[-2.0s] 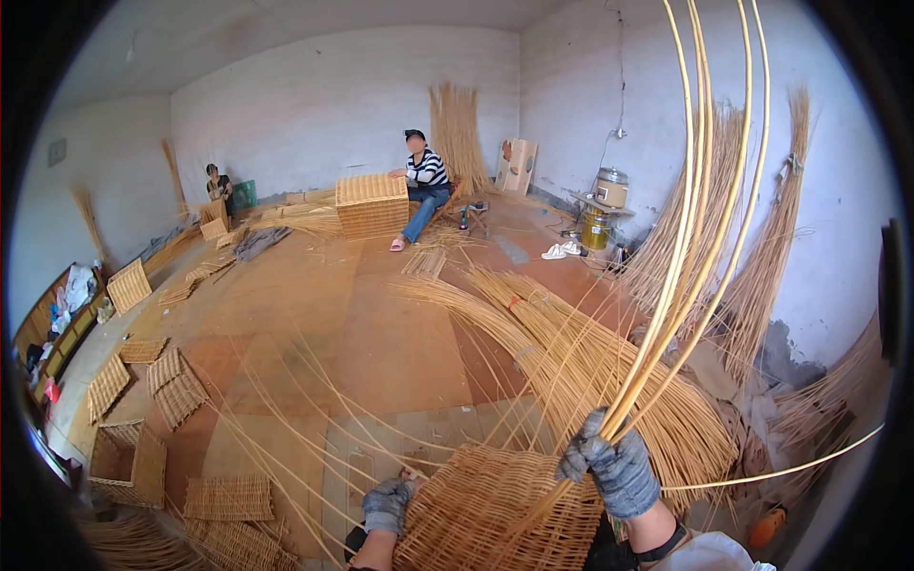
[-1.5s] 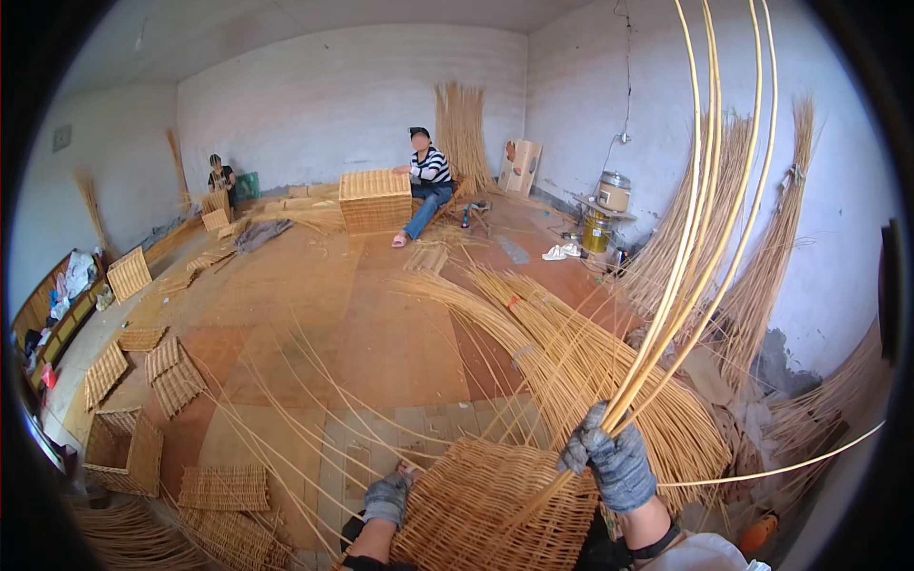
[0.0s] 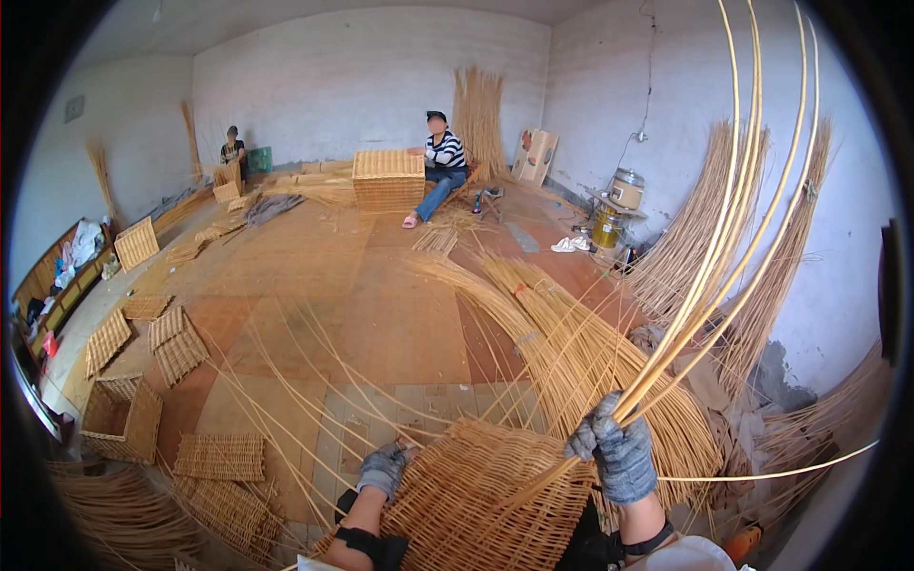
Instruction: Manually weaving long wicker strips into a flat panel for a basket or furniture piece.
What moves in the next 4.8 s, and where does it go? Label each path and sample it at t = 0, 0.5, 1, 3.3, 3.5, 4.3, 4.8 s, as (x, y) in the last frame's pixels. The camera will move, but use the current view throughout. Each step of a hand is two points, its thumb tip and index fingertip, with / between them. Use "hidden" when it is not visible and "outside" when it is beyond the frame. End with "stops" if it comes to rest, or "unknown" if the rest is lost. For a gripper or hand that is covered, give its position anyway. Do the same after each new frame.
bunch of long wicker strips: (690, 317) (621, 293) (447, 342) (434, 382) (452, 380) (444, 359) (477, 358)
flat woven wicker panel: (486, 500) (460, 496) stops
left hand: (412, 450)/(400, 445) (566, 460)/(569, 453) (480, 434)/(487, 441) (432, 450)/(441, 442) (460, 456)/(466, 446) (502, 472)/(504, 448) (530, 485)/(528, 473)
right hand: (602, 419)/(600, 417) (588, 369)/(587, 338) (814, 360)/(839, 244) unknown

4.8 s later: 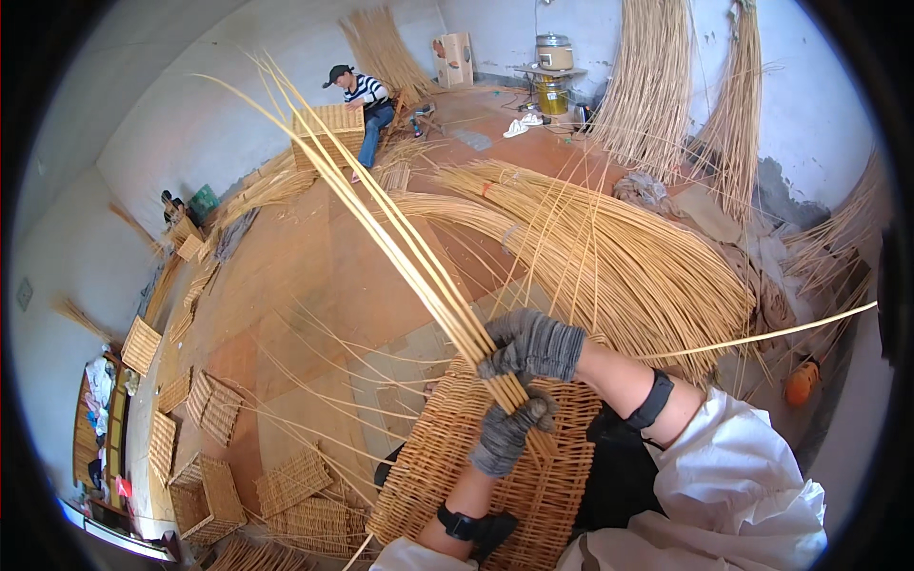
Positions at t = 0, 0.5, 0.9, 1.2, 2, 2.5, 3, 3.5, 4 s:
bunch of long wicker strips: (436, 293) (459, 251) (533, 322) (532, 313) (539, 335) (535, 330) stops
left hand: (542, 403)/(541, 387) (516, 396)/(532, 390) (519, 391)/(548, 391) (524, 387)/(549, 392) (553, 399)/(562, 417) (547, 399)/(560, 413) stops
right hand: (482, 373)/(472, 351) (496, 346)/(488, 336) (528, 365)/(526, 362) (531, 360)/(527, 356) (550, 386)/(550, 375) (540, 390)/(541, 376) (534, 381)/(542, 374) stops

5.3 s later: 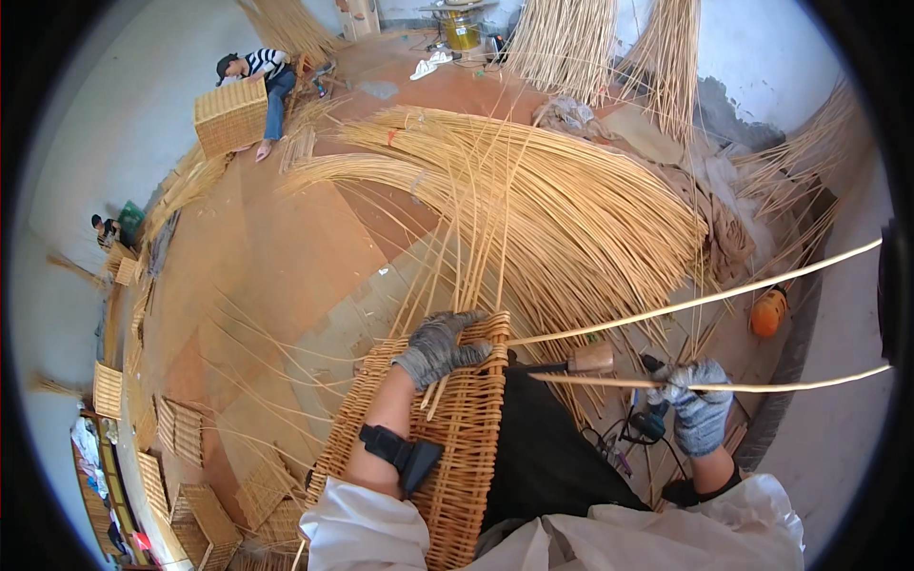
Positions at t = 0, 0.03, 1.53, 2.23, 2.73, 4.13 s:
bunch of long wicker strips: (471, 278) (471, 279) (460, 281) (448, 273) (457, 272) (456, 277)
metal awl with wooden handle: (567, 364) (567, 364) (567, 366) (534, 365) (579, 349) (597, 337)
single long wicker strip: (714, 387) (713, 381) (674, 352) (617, 312) (661, 337) (644, 344)
left hand: (488, 351)/(477, 314) (491, 351)/(479, 313) (491, 379)/(492, 313) (489, 379)/(486, 305) (494, 375)/(488, 303) (486, 388)/(470, 309)
right hand: (664, 390)/(679, 390) (659, 383)/(676, 384) (592, 363)/(596, 357) (548, 351)/(562, 340) (595, 366)/(588, 348) (614, 351)/(588, 359)

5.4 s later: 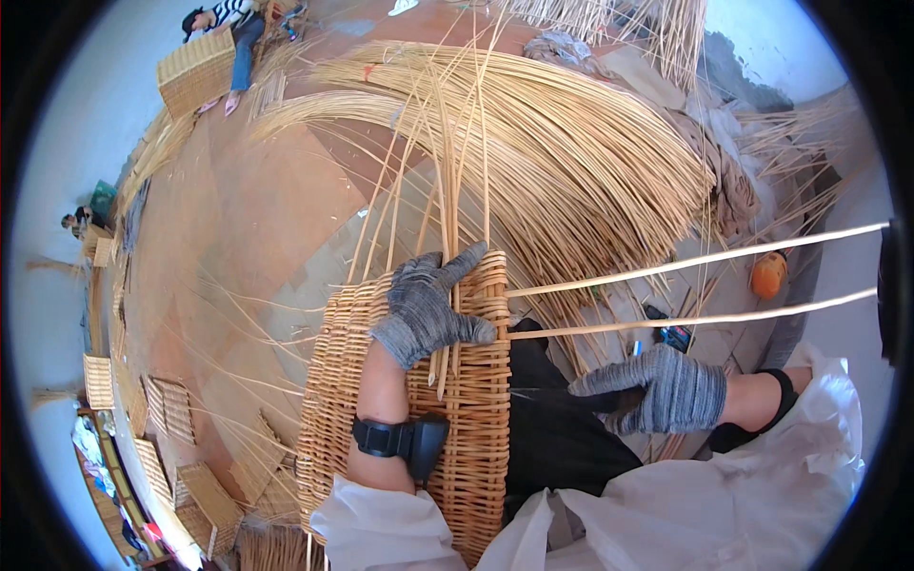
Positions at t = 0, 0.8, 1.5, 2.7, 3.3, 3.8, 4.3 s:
bunch of long wicker strips: (448, 221) (448, 215) (435, 218) (280, 214) (264, 227) (340, 114) (356, 145)
flat woven wicker panel: (407, 400) (431, 397) (424, 410) (417, 350) stops
metal awl with wooden handle: (588, 401) (591, 378) (574, 375) (543, 350) (567, 351) stops
left hand: (496, 344)/(474, 248) (508, 328)/(490, 242) (498, 335)/(477, 252) (372, 337)/(391, 324) (362, 324)/(376, 308) (464, 353)/(485, 334) (461, 361)/(491, 353)
right hand: (611, 425)/(579, 387) (610, 394)/(579, 375) (586, 391)/(556, 372) (537, 367)/(513, 346) (396, 293)/(382, 268) (407, 335)/(392, 318) (393, 341)/(387, 324)

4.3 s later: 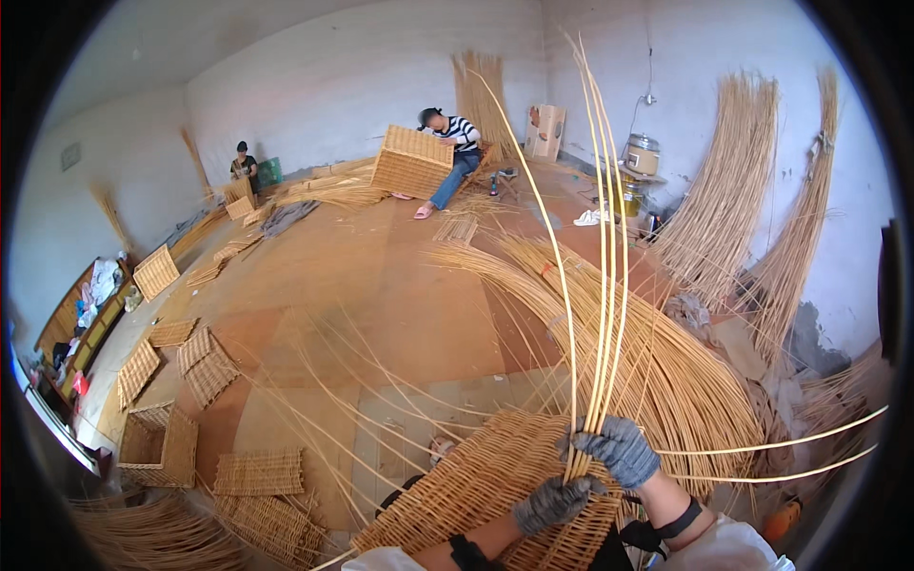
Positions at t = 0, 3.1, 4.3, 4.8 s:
bunch of long wicker strips: (607, 335) (589, 348) (655, 368) (672, 386)
left hand: (588, 480)/(601, 486) outside (617, 482)/(636, 483) (607, 486)/(628, 498)
right hand: (576, 442)/(569, 435) (535, 497)/(524, 481) (623, 442)/(603, 429) (631, 464)/(621, 455)

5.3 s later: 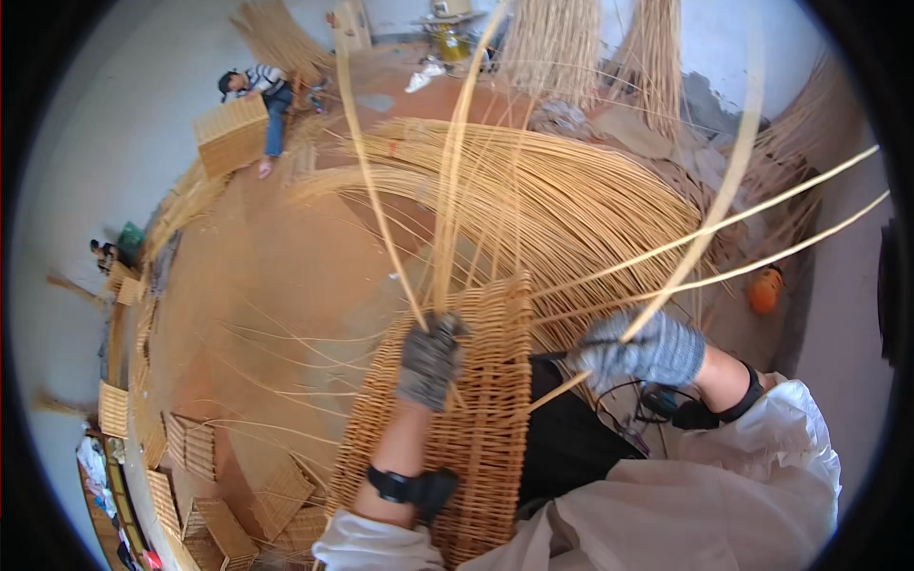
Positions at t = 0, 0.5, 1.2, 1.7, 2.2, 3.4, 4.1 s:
bunch of long wicker strips: (443, 236) (491, 240) (507, 271) (503, 277) (499, 271) (489, 279) (496, 311)
flat woven wicker panel: (436, 421) (447, 412) (453, 417) (453, 415) (445, 422) (450, 407) (447, 408)
metal awl with wooden handle: (563, 355) (563, 355) (574, 346) (570, 342) (568, 344) (620, 298) (608, 377)
single long wicker strip: (700, 246) (729, 367) (714, 368) (697, 374) (700, 362) (693, 345) (676, 352)
left hand: (463, 320)/(461, 322) (502, 345)/(479, 290) (528, 403)/(521, 326) (529, 405)/(518, 332) (529, 396)/(517, 326) (515, 373)/(502, 323) (519, 446)/(503, 367)
right hand: (592, 361)/(576, 356) (680, 363)/(666, 371) (636, 391)/(648, 379) (632, 392)/(628, 381) (613, 380)/(609, 370) (608, 358)/(613, 352) (622, 439)/(601, 405)

